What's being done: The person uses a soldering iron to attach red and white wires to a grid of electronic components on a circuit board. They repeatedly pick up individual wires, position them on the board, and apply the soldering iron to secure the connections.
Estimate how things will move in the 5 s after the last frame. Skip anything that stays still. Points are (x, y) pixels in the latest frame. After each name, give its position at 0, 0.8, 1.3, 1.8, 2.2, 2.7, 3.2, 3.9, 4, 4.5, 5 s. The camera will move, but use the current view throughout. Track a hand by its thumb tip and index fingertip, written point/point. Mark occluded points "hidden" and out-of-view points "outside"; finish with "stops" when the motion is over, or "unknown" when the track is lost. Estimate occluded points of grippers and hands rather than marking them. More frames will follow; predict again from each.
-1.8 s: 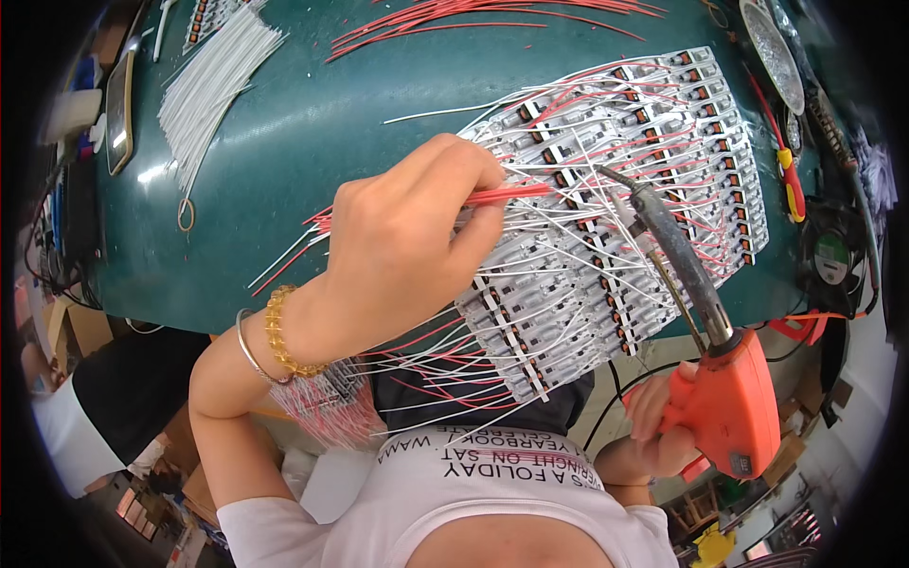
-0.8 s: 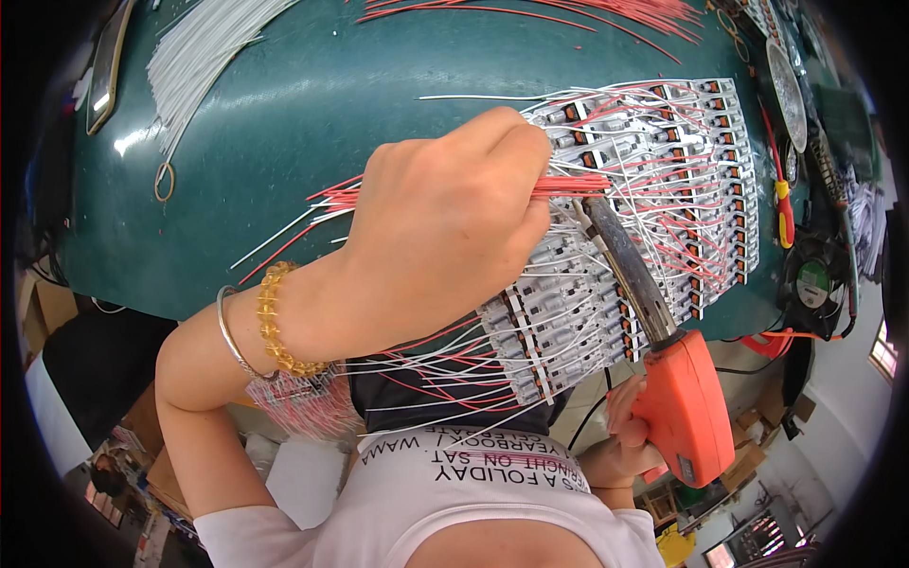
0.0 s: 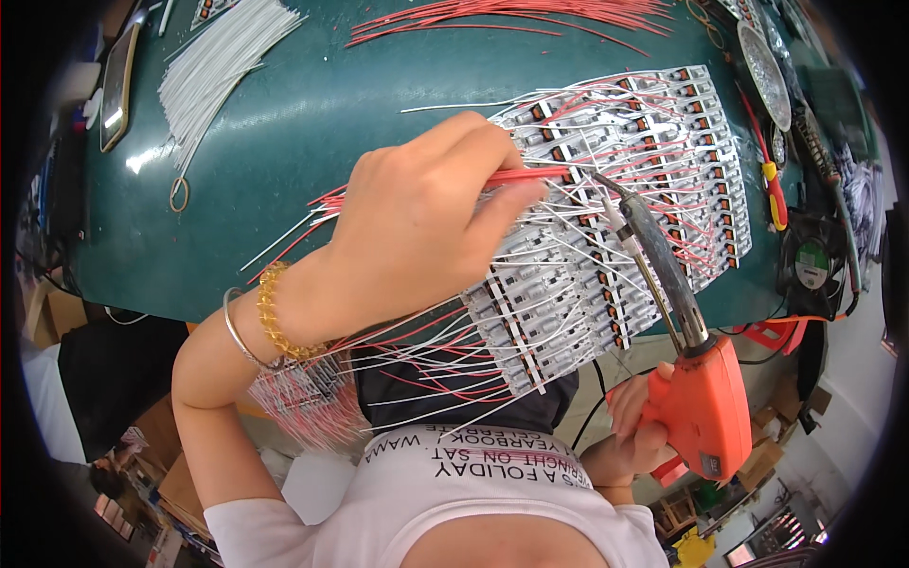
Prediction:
orange soldering gun: (702, 358) (721, 362) (676, 362) (675, 357) (679, 358) (668, 351) (690, 367) (669, 358) (663, 364) (680, 374) (676, 375)
small bundle of red wires: (443, 187) (447, 223) (442, 208) (448, 212) (443, 210) (446, 209) (444, 203) (453, 222) (459, 222) (452, 221) (463, 237)
left hand: (501, 180)/(500, 170) (493, 229)/(515, 219) (490, 193)/(497, 188) (498, 199)/(502, 196) (494, 196)/(498, 190) (501, 198)/(502, 191) (500, 197)/(497, 193) (506, 219)/(501, 215) (508, 219)/(504, 216) (502, 216)/(500, 210) (522, 237)/(516, 233)
right hand: (656, 427)/(665, 349) (667, 441)/(673, 352) (614, 409)/(617, 386) (636, 442)/(646, 356) (640, 450)/(647, 364) (602, 432)/(637, 364) (658, 427)/(647, 361) (623, 440)/(630, 384) (613, 438)/(645, 377) (607, 433)/(626, 383) (646, 456)/(646, 386)

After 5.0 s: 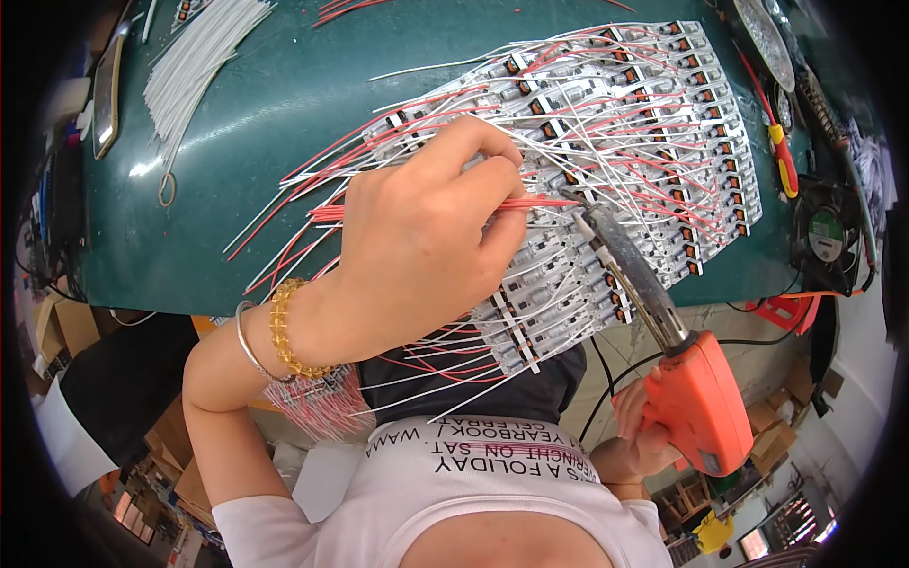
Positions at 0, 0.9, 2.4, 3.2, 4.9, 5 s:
orange soldering gun: (686, 355) (693, 362) (676, 381) (671, 385) (687, 393) (688, 393)
small bundle of red wires: (443, 207) hidden (454, 228) (448, 228) (459, 256) (458, 253)
right hand: (654, 443)/(654, 367) (635, 445)/(663, 368) (631, 441)/(614, 403) (611, 441)/(609, 406) (643, 461)/(653, 382) (646, 460)/(653, 380)

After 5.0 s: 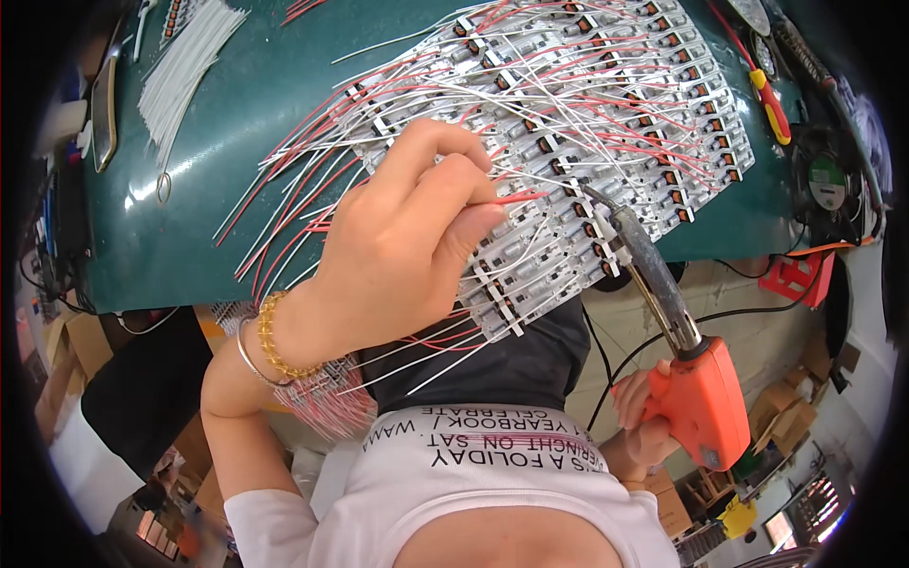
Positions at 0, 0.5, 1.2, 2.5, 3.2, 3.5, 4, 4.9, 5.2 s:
orange soldering gun: (699, 361) (699, 378) (684, 380) (680, 390) (668, 374) (675, 382) (671, 374) (662, 399) (680, 403)
small bundle of red wires: (429, 213) (444, 251) (441, 253) (449, 266) (451, 265) (448, 269) (448, 266) (456, 287) (458, 285)
left hand: (481, 212)/(481, 202) (506, 235)/(504, 245) (506, 230)/(506, 250) (519, 237)/(520, 250) (524, 239)/(517, 246) (524, 239)/(516, 246) (522, 238)/(518, 242) (519, 257)/(529, 260) (521, 256)/(531, 262)
right hand: (657, 437)/(661, 350) (655, 453)/(663, 363) (612, 431)/(631, 389) (608, 442)/(625, 397) (624, 433)/(613, 423) (621, 436)/(610, 416) (626, 448)/(617, 412) (616, 445)/(619, 426) (619, 454)/(624, 424)

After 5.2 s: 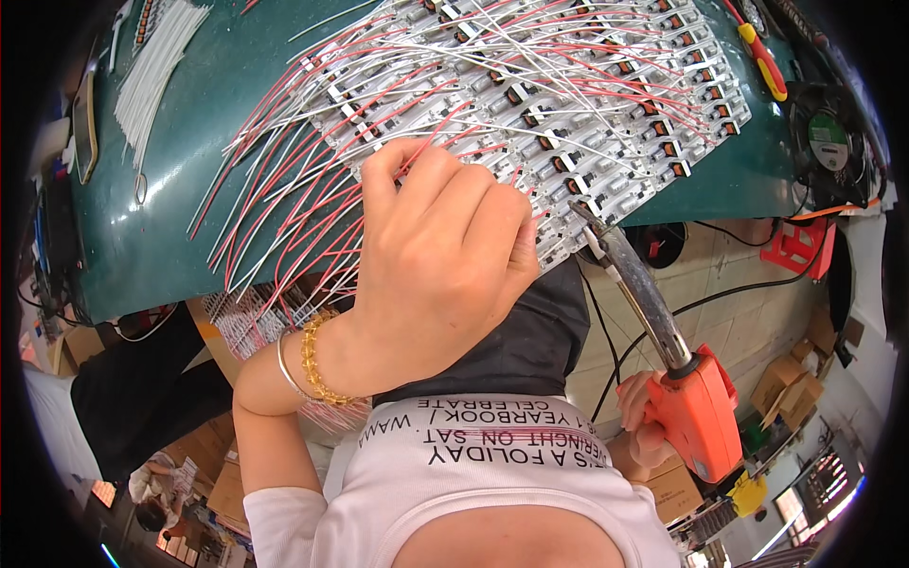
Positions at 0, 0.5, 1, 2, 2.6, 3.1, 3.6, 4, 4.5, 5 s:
orange soldering gun: (687, 378) (736, 322) (718, 298) (667, 365) (680, 379) (688, 391) (657, 383) (678, 389) (841, 237) (814, 120)
small bundle of red wires: hidden hidden outside (449, 263) (448, 266) (456, 264) (451, 267) (454, 267) (270, 143) (404, 17)
left hand: (501, 220)/(510, 225) outside outside (511, 244)/(506, 246) (517, 245)/(513, 249) (524, 264)/(525, 269) (516, 254)/(519, 261) (516, 255)/(520, 261) (363, 108)/(345, 94) (486, 10)/(475, 0)
right hand: (624, 434)/(629, 401) (689, 397)/(693, 310) (682, 372)/(679, 294) (605, 438)/(625, 361) (616, 438)/(636, 379) (647, 463)/(655, 370) (605, 446)/(621, 394) (621, 450)/(633, 381) (785, 323)/(793, 235) (792, 219)/(760, 145)

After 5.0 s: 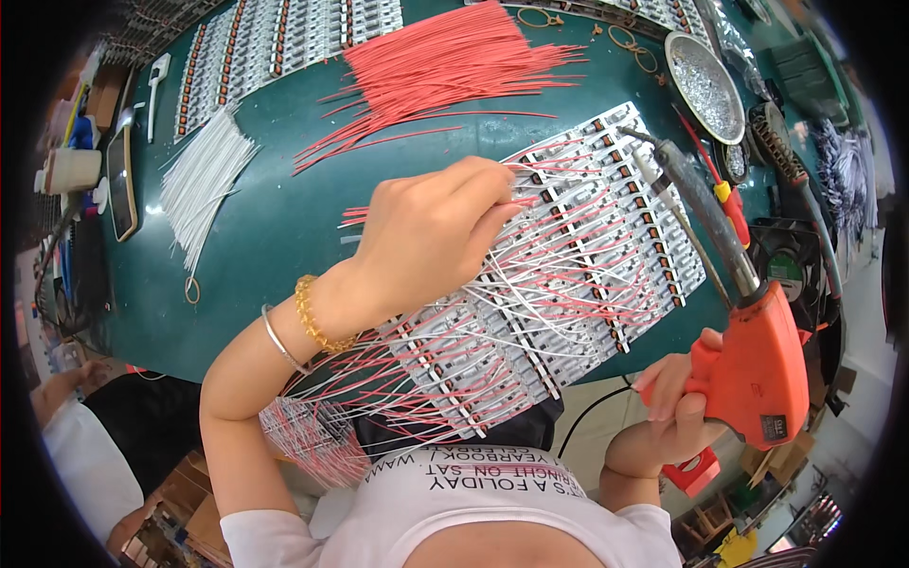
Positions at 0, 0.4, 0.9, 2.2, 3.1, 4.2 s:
orange soldering gun: (757, 304) (688, 338) (666, 314) (684, 324) (673, 338) (699, 352)
small bundle of red wires: (436, 210) (418, 209) (428, 212) (427, 211) (437, 222) (447, 220)
left hand: (501, 208)/(493, 200) (483, 188)/(469, 188) (490, 195)/(478, 193) (489, 194)/(476, 191) (498, 209)/(488, 209) (505, 218)/(499, 216)
right hand: (700, 398)/(707, 319) (646, 420)/(653, 350) (630, 400)/(656, 352) (669, 412)/(683, 345) (657, 418)/(659, 356) (678, 422)/(670, 366)

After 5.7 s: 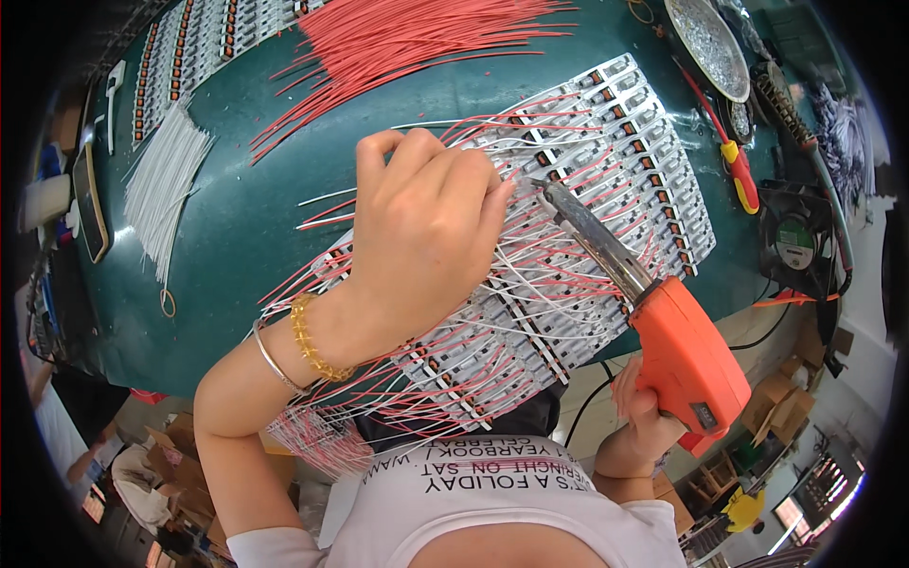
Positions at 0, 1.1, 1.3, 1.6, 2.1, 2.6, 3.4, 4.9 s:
orange soldering gun: (656, 302) (706, 340) (684, 341) (671, 327) (690, 342) (665, 320) (828, 200) (696, 364)
left hand: (500, 187)/(489, 199) (506, 219)/(501, 220) (499, 206)/(486, 206) (504, 205)/(491, 208) (503, 204)/(494, 208) (504, 206)/(491, 209) (518, 226)/(511, 224) (519, 230)/(519, 229)
right hand: (617, 406)/(651, 332) (668, 426)/(670, 338) (652, 429)/(668, 347) (639, 431)/(644, 364) (649, 437)/(666, 357) (629, 431)/(655, 351) (793, 257)/(789, 229) (656, 405)/(651, 406)

